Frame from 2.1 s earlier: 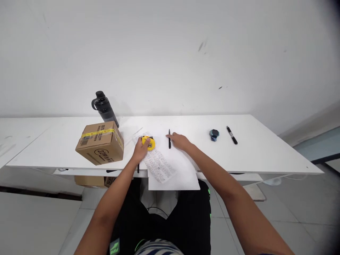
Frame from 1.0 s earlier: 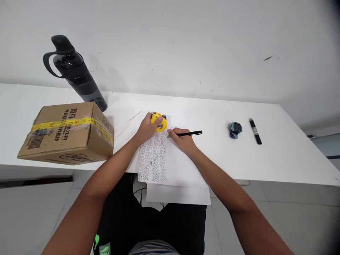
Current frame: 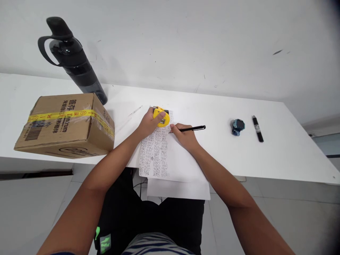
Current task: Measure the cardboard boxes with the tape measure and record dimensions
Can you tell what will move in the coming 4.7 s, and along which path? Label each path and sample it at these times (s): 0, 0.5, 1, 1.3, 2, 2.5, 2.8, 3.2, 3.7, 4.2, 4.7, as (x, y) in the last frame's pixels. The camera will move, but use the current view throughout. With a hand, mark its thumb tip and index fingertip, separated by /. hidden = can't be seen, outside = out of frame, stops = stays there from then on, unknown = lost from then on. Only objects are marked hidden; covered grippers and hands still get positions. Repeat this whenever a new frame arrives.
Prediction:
yellow tape measure: (161, 118) (162, 118) (162, 118) (162, 118) (163, 118) (163, 118) (163, 118) (161, 123) hidden hidden outside
thin black pen: (188, 130) (190, 130) (191, 128) (191, 127) (191, 127) (197, 132) (184, 128) (171, 122) (162, 130) stops
left hand: (165, 112)/(160, 112) (165, 112)/(160, 113) (165, 112)/(160, 113) (165, 112)/(161, 113) (165, 112)/(161, 113) (166, 113)/(161, 114) (166, 114)/(160, 115) (167, 124)/(157, 120) unknown
right hand: (171, 125)/(172, 134) (172, 125)/(174, 135) (173, 124)/(175, 134) (173, 124)/(175, 134) (174, 124)/(175, 135) (180, 120)/(177, 127) (185, 121)/(183, 116) (182, 121)/(178, 112) unknown

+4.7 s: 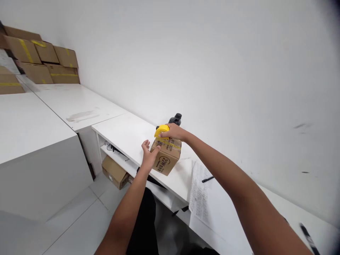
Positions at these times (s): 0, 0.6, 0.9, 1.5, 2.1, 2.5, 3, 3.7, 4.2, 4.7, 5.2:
yellow tape measure: (162, 131) (164, 136) (173, 140) (189, 146) (190, 146) (199, 152) (193, 152) stops
small cardboard box with yellow tape: (166, 154) (167, 155) (166, 154) (166, 153) (168, 153) (177, 160) (172, 155) stops
left hand: (158, 145)/(148, 140) (157, 145)/(154, 139) (156, 144)/(154, 139) (156, 143)/(153, 137) (157, 143)/(153, 137) (162, 149)/(151, 142) (167, 137)/(163, 129) (167, 138)/(166, 133) stops
right hand: (159, 136)/(161, 133) (162, 142)/(163, 139) (172, 145)/(171, 141) (190, 153)/(188, 148) (192, 154)/(190, 149) (195, 157)/(195, 154) (192, 158)/(196, 158) (188, 156)/(193, 157) stops

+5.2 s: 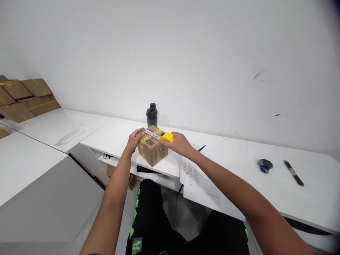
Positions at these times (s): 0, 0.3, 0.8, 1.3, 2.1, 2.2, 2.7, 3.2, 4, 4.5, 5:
yellow tape measure: (167, 137) (178, 137) (208, 169) (200, 166) (186, 162) (170, 146) (126, 135) (136, 135) (163, 135) (160, 134) (130, 136)
small cardboard box with yellow tape: (152, 146) (153, 145) (154, 141) (154, 141) (142, 144) (138, 145) (143, 150) (144, 151) (143, 148) (143, 148) (144, 151)
left hand: (144, 133)/(144, 129) (144, 133)/(141, 127) (145, 132)/(138, 126) (203, 159)/(196, 154) (139, 151)/(132, 139) (131, 155)/(124, 145) (127, 145)/(125, 143) (129, 144)/(128, 139) stops
right hand: (163, 143)/(168, 141) (172, 141)/(177, 140) (203, 170)/(209, 161) (198, 177)/(207, 158) (180, 164)/(185, 155) (164, 152)/(170, 143) (123, 141)/(122, 130) (133, 141)/(133, 133) (162, 142)/(163, 135) (157, 140)/(158, 133) (127, 142)/(128, 135)

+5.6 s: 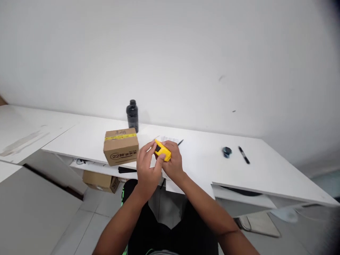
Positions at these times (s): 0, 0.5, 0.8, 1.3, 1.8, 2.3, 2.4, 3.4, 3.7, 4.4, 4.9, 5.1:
yellow tape measure: (162, 151) (175, 135) (167, 131) (167, 132) (169, 131) (170, 132) (170, 132) stops
thin black pen: (180, 143) (180, 143) (175, 144) (200, 149) (193, 149) (193, 149) stops
left hand: (162, 154)/(158, 143) (179, 134)/(174, 130) (171, 131)/(166, 127) (172, 133)/(165, 128) (174, 134)/(167, 128) (175, 134)/(168, 127) (175, 135)/(168, 127) (176, 136)/(172, 129) stops
right hand: (158, 154)/(161, 144) (186, 146)/(185, 134) (186, 142)/(181, 140) (188, 140)/(185, 145) (181, 145)/(185, 152) stops

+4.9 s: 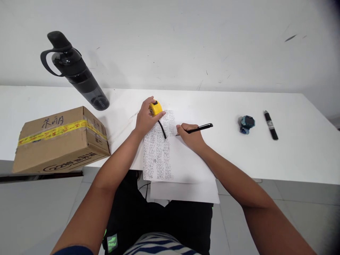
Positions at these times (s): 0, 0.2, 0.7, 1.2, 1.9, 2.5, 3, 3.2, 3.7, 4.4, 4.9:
yellow tape measure: (156, 108) (155, 108) (155, 108) (152, 113) outside outside (10, 145) (7, 146) (33, 133) (114, 123) (70, 129)
thin black pen: (195, 130) (194, 131) (182, 117) (175, 115) (174, 132) stops
small cardboard box with yellow tape: (63, 140) (63, 140) (63, 140) (63, 140) (63, 140) (63, 140) (74, 161) (72, 163) (86, 152) (86, 146) (82, 151)
left hand: (164, 114)/(156, 100) (164, 113)/(154, 101) (163, 113)/(153, 100) (161, 118)/(152, 104) outside outside/(11, 159) (16, 167)/(28, 149) (15, 167)/(29, 152) (38, 153)/(39, 137) (38, 148)/(40, 137) (34, 150)/(39, 139)
right hand: (175, 126)/(183, 136) (174, 127)/(181, 137) (188, 118)/(192, 109) (183, 119)/(183, 114) unknown

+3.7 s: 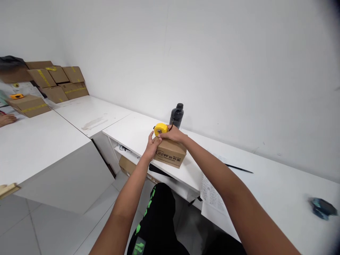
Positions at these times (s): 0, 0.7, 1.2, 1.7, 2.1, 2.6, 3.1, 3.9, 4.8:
yellow tape measure: (161, 130) (202, 141) (178, 135) (167, 123) (166, 125) (163, 127) (166, 136) (166, 135) (160, 127)
small cardboard box with yellow tape: (170, 150) (172, 147) (171, 148) (168, 149) (168, 147) (168, 148) (169, 148) (169, 149) (159, 148)
left hand: (161, 138)/(156, 132) (157, 137)/(158, 132) (157, 137)/(158, 133) (156, 143)/(151, 139) (158, 128)/(160, 127) (158, 131)/(161, 130) (160, 131)/(162, 130) (159, 131)/(162, 130) (145, 144)/(144, 142)

